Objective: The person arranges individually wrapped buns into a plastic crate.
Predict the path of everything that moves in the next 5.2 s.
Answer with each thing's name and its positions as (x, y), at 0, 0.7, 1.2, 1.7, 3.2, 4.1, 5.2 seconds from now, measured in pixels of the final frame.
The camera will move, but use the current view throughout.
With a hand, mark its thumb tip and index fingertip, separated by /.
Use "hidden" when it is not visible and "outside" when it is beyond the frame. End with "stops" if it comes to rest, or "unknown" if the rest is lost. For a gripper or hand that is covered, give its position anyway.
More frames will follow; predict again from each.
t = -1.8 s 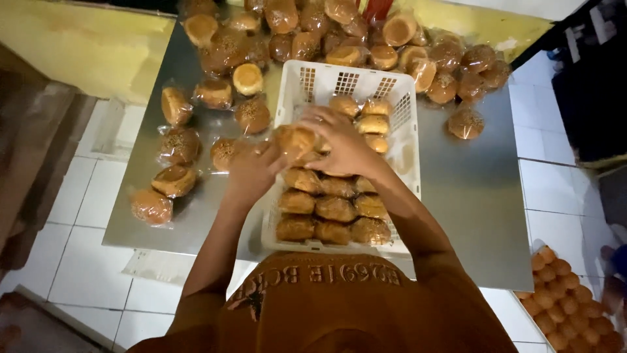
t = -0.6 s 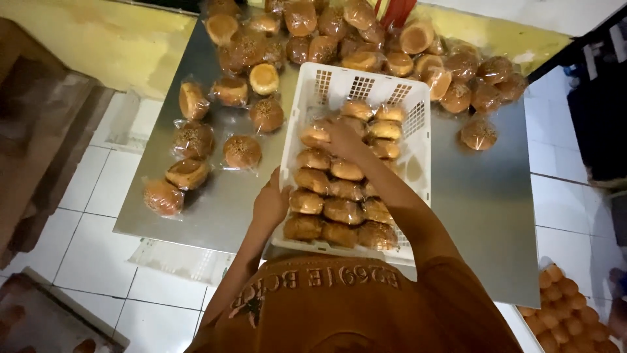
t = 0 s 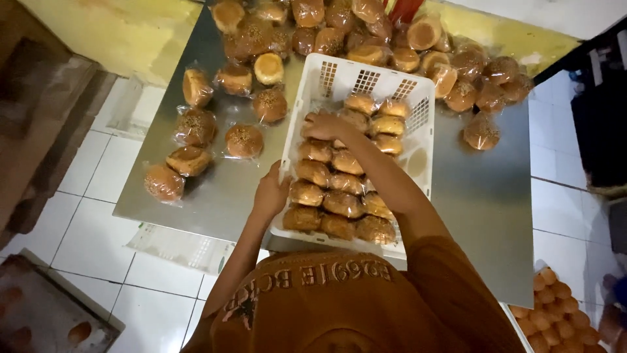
wrapped sesame bun: (244, 141) (244, 141) (244, 141) (244, 141) (294, 137) (315, 105) (313, 111)
left hand: (290, 177)/(280, 160) (290, 175)/(280, 158) (289, 173)/(281, 158) (267, 166)/(262, 159) (300, 151)/(287, 118) (291, 174)/(280, 151) (292, 165)/(287, 151)
right hand: (303, 135)/(306, 117) (305, 132)/(309, 124) (304, 177)/(298, 167) (315, 200)/(310, 185) (310, 149)/(301, 119) (319, 120)/(312, 104) (320, 136)/(320, 111)

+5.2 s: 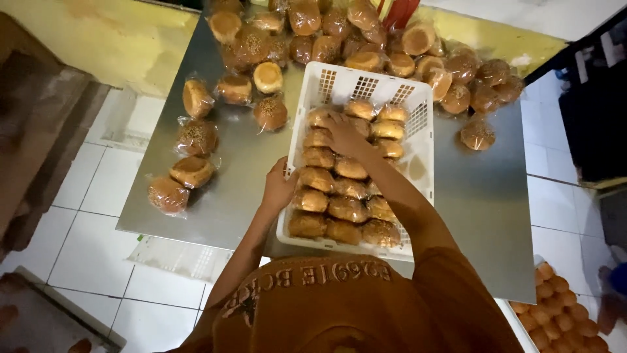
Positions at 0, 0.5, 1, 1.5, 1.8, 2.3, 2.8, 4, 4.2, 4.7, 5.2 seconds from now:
wrapped sesame bun: (270, 114) (270, 114) (270, 114) (270, 114) (270, 121) (296, 119) (327, 125) (312, 121) (312, 120) (317, 114) (317, 114)
left hand: (298, 171)/(292, 157) (297, 169)/(291, 157) (295, 172)/(290, 160) (270, 147)/(259, 145) (262, 134)/(258, 135) (261, 129)/(265, 129) (294, 117)/(294, 121) (306, 144)/(306, 132) (306, 149)/(306, 140) (308, 144)/(313, 133) (294, 148)/(294, 140)
right hand: (323, 141)/(322, 116) (315, 168)/(317, 136) (310, 207)/(304, 168) (312, 223)/(301, 181) (320, 209)/(313, 177) (320, 163)/(332, 122) (316, 146)/(315, 121) (300, 123)/(298, 116) (307, 132)/(300, 112) (313, 156)/(314, 143) (360, 158)/(355, 149)

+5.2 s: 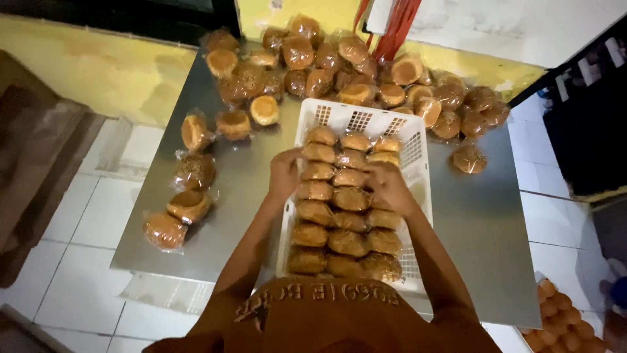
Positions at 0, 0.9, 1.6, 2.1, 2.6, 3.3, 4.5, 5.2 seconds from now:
wrapped sesame bun: (165, 230) (148, 220) (223, 192) (364, 245) (387, 258) (386, 262) hidden (382, 271)
wrapped sesame bun: (188, 206) (188, 206) (188, 206) (188, 206) (188, 206) (188, 206) (371, 221) (422, 243)
left hand: (299, 166)/(300, 158) (177, 213)/(145, 200) (237, 206)/(194, 177) (351, 261)/(361, 216) (386, 283)/(386, 259) (277, 190)/(269, 167) (347, 224)/(338, 203) (350, 249)/(350, 222)
right hand: (364, 176)/(359, 168) (395, 153)/(394, 145) (435, 205)/(431, 193) (414, 239)/(412, 225) (422, 254)/(422, 241) (393, 272)/(388, 243) (363, 245)/(378, 208) (391, 249)/(422, 224)

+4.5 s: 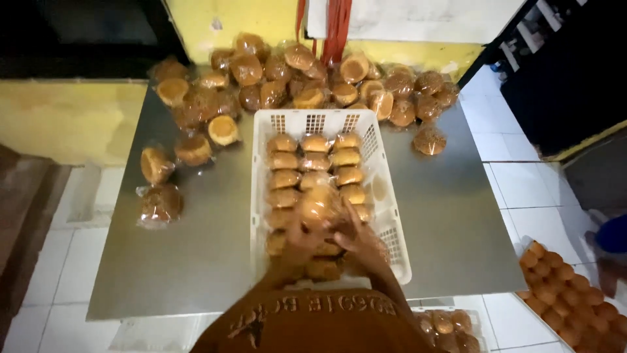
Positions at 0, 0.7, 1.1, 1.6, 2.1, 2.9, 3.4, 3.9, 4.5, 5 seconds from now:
wrapped sesame bun: (319, 208) (374, 221) (361, 227) (360, 222) (361, 222) (363, 216) (363, 216) (363, 216) (370, 216) (369, 213)
wrapped sesame bun: (428, 141) (428, 141) (428, 141) (428, 141) (428, 141) (428, 141) (432, 145) (421, 155) (375, 160) (361, 180)
left hand: (316, 221)/(305, 203) (323, 244)/(319, 218) (294, 232)/(293, 216) (269, 230)/(266, 211) (268, 233)/(269, 217) (267, 229)/(266, 210) (263, 222)/(264, 205) (278, 211)/(274, 193) (372, 229)/(361, 200) (378, 231)/(353, 199)
right hand: (334, 237)/(344, 201) (362, 237)/(386, 208) (359, 245)/(372, 214) (360, 239)/(373, 209) (359, 241)/(377, 213) (434, 176)/(440, 172) (424, 142)/(433, 125) (413, 161)/(420, 139) (378, 181)/(368, 144) (373, 197)/(349, 170)

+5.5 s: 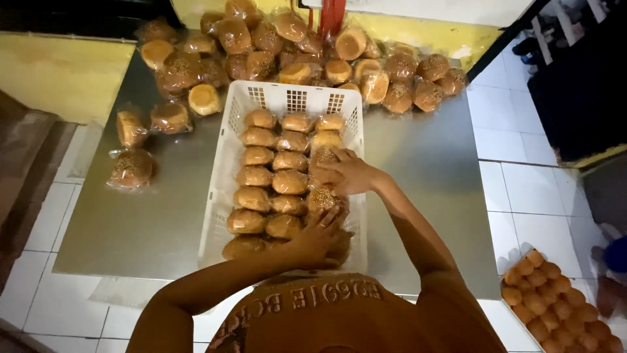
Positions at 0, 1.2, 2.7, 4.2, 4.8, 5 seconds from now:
wrapped golden bun: (374, 86) (380, 89) (346, 103) (342, 115) (339, 138) (339, 138)
wrapped sesame bun: (132, 168) (132, 168) (132, 168) (132, 168) (136, 150) (132, 152)
left hand: (338, 267)/(353, 234) (337, 220)/(326, 175) (339, 219)/(332, 176) (263, 168)/(250, 146) (161, 158)/(117, 142) (153, 155)/(111, 143)
right hand: (332, 196)/(318, 162) (369, 85)/(372, 70) (343, 115)/(350, 84) (347, 114)/(358, 97) (369, 133)/(388, 123) (366, 146)/(381, 137)

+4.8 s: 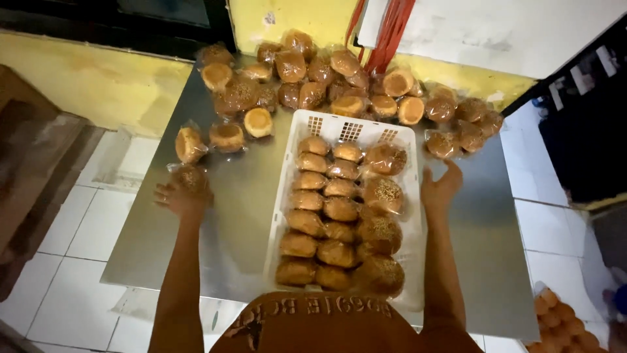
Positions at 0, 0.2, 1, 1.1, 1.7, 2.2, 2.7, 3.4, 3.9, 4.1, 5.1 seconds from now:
wrapped sesame bun: (188, 180) (187, 183) (346, 276) (354, 282) (372, 306) (365, 310) stops
wrapped sesame bun: (190, 144) (190, 144) (190, 144) (190, 144) (190, 144) (196, 168) (199, 168) (344, 227) (353, 244) (358, 250) (359, 262)
left hand: (210, 187)/(170, 172) (207, 186)/(167, 174) (328, 296)/(348, 250) (336, 304)/(357, 258) (369, 327)/(375, 278) (236, 174)/(189, 162) (213, 177)/(192, 171) (332, 214)/(331, 205) (343, 243)/(334, 232) (347, 247)/(335, 219) (336, 236)/(334, 220)
right hand: (425, 168)/(447, 159) (427, 182)/(444, 174) (424, 240)/(437, 232) (426, 246)/(440, 238) (415, 265)/(427, 254) (419, 267)/(432, 258) (418, 264)/(431, 257) (412, 264)/(423, 258) stops

